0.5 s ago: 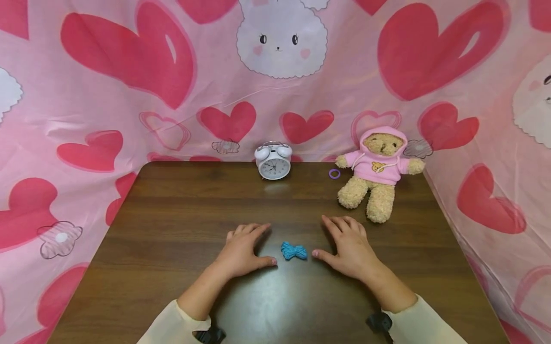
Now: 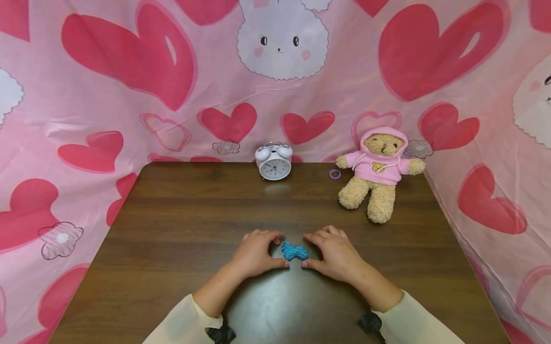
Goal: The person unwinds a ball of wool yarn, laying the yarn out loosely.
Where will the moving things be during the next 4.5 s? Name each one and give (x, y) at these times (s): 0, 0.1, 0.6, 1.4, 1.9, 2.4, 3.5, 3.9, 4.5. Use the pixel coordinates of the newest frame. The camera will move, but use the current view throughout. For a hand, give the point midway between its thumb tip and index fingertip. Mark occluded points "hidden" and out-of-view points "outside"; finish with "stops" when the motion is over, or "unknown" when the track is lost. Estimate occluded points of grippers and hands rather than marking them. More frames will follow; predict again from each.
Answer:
blue yarn bundle: (294, 251) (294, 251) (295, 250) (294, 242) (293, 238) (296, 241) (294, 245) (292, 243) (284, 228)
left hand: (287, 253) (288, 253) (289, 255) (292, 244) (289, 240) (292, 242) (290, 244) (288, 243) (279, 232)
right hand: (303, 253) (302, 253) (299, 254) (300, 245) (300, 242) (298, 242) (301, 247) (305, 240) (309, 242)

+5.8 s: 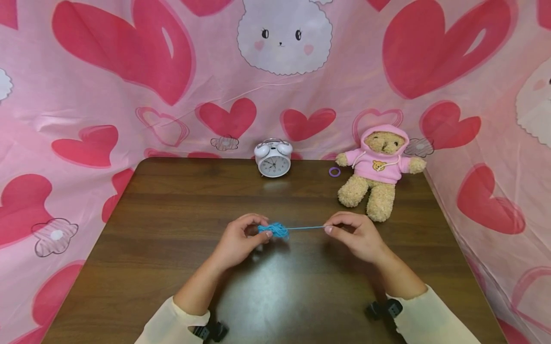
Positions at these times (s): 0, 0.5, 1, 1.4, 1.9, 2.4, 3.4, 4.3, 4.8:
blue yarn bundle: (274, 230) (270, 223) (263, 226) (265, 231) (263, 233) (254, 225) (246, 224) (220, 223) (203, 222)
left hand: (268, 234) (256, 228) (258, 224) (257, 232) (256, 228) (251, 214) (244, 224) (218, 222) (200, 222)
right hand: (328, 231) (331, 233) (333, 234) (338, 234) (343, 230) (346, 229) (372, 221) (406, 221) (415, 223)

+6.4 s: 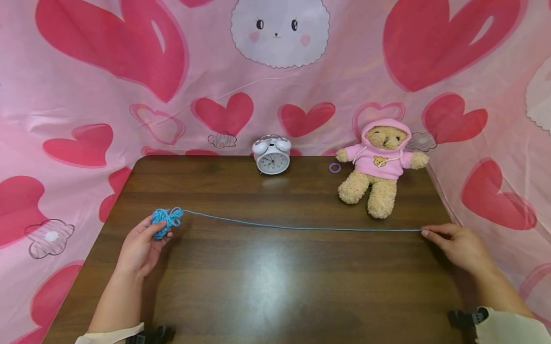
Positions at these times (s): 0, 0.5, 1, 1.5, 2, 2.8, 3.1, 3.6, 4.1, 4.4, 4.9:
blue yarn bundle: (166, 221) (170, 218) (176, 218) (189, 215) (203, 214) (229, 214) (240, 213) (256, 217) (259, 218) (253, 217) (244, 215)
left hand: (163, 220) (167, 218) (173, 217) (187, 215) (200, 213) (229, 213) (241, 212) (257, 217) (260, 219) (255, 217) (245, 216)
right hand: (427, 232) (430, 235) (418, 229) (389, 220) (361, 215) (315, 214) (300, 214) (279, 214) (278, 215) (286, 215) (301, 215)

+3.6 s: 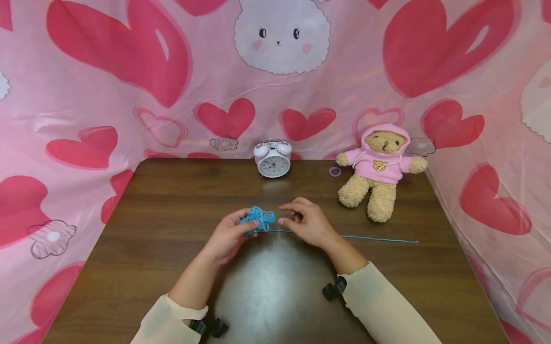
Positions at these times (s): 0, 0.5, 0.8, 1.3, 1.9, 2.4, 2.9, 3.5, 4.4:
blue yarn bundle: (257, 220) (260, 221) (255, 220) (245, 218) (238, 220) (232, 219) (222, 218) (208, 218) (191, 223)
left hand: (258, 219) (261, 221) (256, 220) (246, 218) (239, 219) (231, 219) (221, 218) (207, 219) (192, 221)
right hand: (280, 217) (279, 218) (287, 218) (302, 218) (319, 218) (336, 220) (352, 222) (377, 224) (413, 227)

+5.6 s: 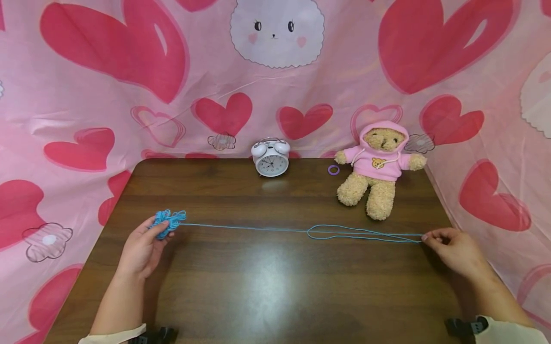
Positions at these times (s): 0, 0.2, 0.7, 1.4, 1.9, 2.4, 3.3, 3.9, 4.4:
blue yarn bundle: (169, 223) (168, 222) (176, 221) (187, 220) (196, 217) (212, 216) (237, 217) (250, 217) (249, 217)
left hand: (166, 220) (165, 220) (174, 218) (186, 216) (196, 214) (211, 214) (238, 215) (253, 215) (251, 214)
right hand: (429, 240) (429, 241) (428, 239) (418, 229) (389, 223) (354, 221) (295, 224) (265, 232) (263, 232)

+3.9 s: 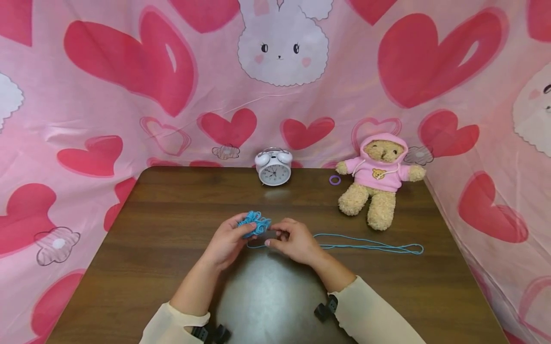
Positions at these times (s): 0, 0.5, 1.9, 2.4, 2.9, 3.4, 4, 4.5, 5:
blue yarn bundle: (254, 224) (253, 224) (231, 223) (224, 224) (218, 223) (212, 223) (204, 223) (198, 223) (197, 222)
left hand: (257, 222) (254, 221) (233, 223) (226, 223) (218, 223) (214, 222) (204, 221) (196, 219) (197, 218)
right hand: (268, 239) (266, 239) (325, 233) (347, 233) (370, 232) (394, 232) (418, 236) (432, 243) (424, 248)

